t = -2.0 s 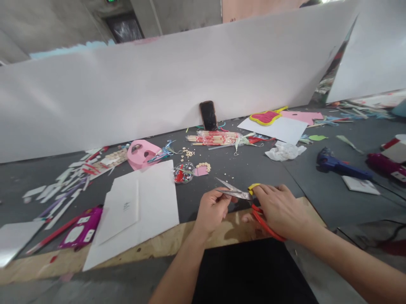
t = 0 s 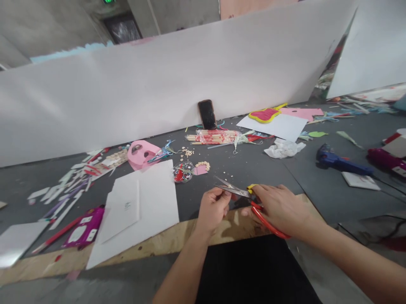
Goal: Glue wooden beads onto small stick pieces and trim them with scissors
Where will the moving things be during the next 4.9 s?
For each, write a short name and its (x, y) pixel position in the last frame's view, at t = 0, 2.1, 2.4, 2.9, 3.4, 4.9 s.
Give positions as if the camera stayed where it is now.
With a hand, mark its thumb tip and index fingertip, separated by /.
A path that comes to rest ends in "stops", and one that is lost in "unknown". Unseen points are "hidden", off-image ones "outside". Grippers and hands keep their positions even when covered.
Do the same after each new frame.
red and yellow handled scissors: (251, 199) (280, 169) stops
short wooden stick: (227, 191) (211, 173) (214, 177) (216, 178) (212, 175) (307, 260)
left hand: (232, 189)/(235, 197) (210, 175)/(213, 177) (211, 178)/(215, 180) (213, 179)/(216, 181) (209, 177)/(213, 178) (292, 251)/(292, 249)
right hand: (249, 204)/(256, 200) (258, 142)/(259, 146) (242, 144)/(243, 139) (240, 142)/(242, 139) (230, 168)/(227, 172) (310, 175)/(271, 167)

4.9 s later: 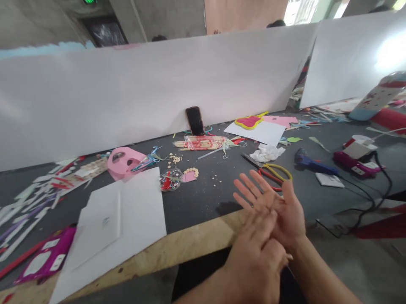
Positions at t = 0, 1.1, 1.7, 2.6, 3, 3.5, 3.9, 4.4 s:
red and yellow handled scissors: (266, 171) (266, 171) (266, 171) (264, 171) (264, 170) (288, 155) (231, 195) (228, 198)
short wooden stick: (289, 257) (207, 184) (201, 179) (203, 179) (187, 179) (189, 178) (197, 175) (199, 182)
left hand: (276, 250)/(277, 248) (202, 185)/(206, 182) (198, 181)/(201, 178) (199, 181)/(203, 179) (185, 171)/(188, 174) (189, 173)/(191, 172) (198, 177)/(202, 179) (205, 182)/(208, 188)
right hand: (288, 177)/(255, 171) (268, 177)/(249, 171) (238, 192)/(239, 177) (264, 174)/(263, 167) (266, 172)/(267, 166) (280, 157)/(272, 150) (226, 215)/(226, 183) (223, 214)/(222, 188)

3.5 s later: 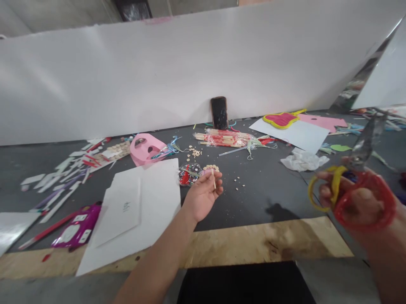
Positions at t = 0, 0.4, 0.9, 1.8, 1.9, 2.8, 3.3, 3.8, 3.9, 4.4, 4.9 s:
red and yellow handled scissors: (352, 176) (257, 207) (252, 209) (251, 210) (251, 210) (249, 210) (251, 210) (252, 209) (252, 209) (252, 208) (250, 206)
short wooden stick: (214, 181) (224, 179) (225, 188) (226, 188) (227, 189) (226, 188) (225, 189) stops
left hand: (215, 175)/(217, 174) (226, 182)/(228, 184) (233, 189)/(234, 196) (233, 188)/(232, 192) (232, 188)/(233, 192) (232, 189)/(232, 192) (232, 190)/(231, 192) (231, 190)/(231, 192) (230, 189)/(230, 191) (231, 189)/(231, 192) (229, 191)/(227, 189)
right hand: (348, 178)/(327, 165) (253, 230)/(255, 193) (249, 229)/(249, 197) (256, 222)/(249, 198) (259, 221)/(249, 198) (247, 224)/(250, 197) (250, 222)/(254, 212) (249, 220)/(255, 205) (249, 222)/(256, 205) (249, 217)/(260, 215) (245, 222)/(254, 203)

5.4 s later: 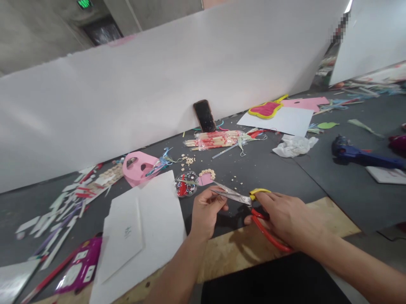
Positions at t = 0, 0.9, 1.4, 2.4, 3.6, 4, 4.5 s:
left hand: (227, 194)/(226, 194) (229, 197)/(229, 200) (229, 194)/(225, 193) (229, 195)/(225, 194) (230, 197)/(227, 197) (234, 202)/(228, 203) (226, 194)/(226, 196)

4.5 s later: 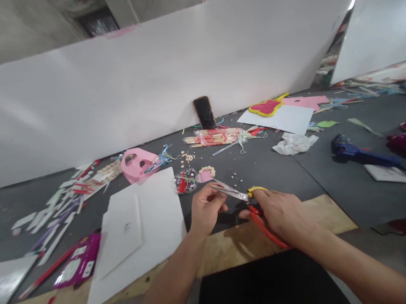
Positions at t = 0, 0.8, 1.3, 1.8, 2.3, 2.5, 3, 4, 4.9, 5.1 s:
right hand: (244, 206)/(257, 204) (250, 210)/(261, 203) (252, 208)/(263, 206) (250, 210)/(257, 200) (250, 207)/(262, 208) (250, 207)/(263, 207) (253, 209)/(258, 204) (252, 208)/(258, 202) stops

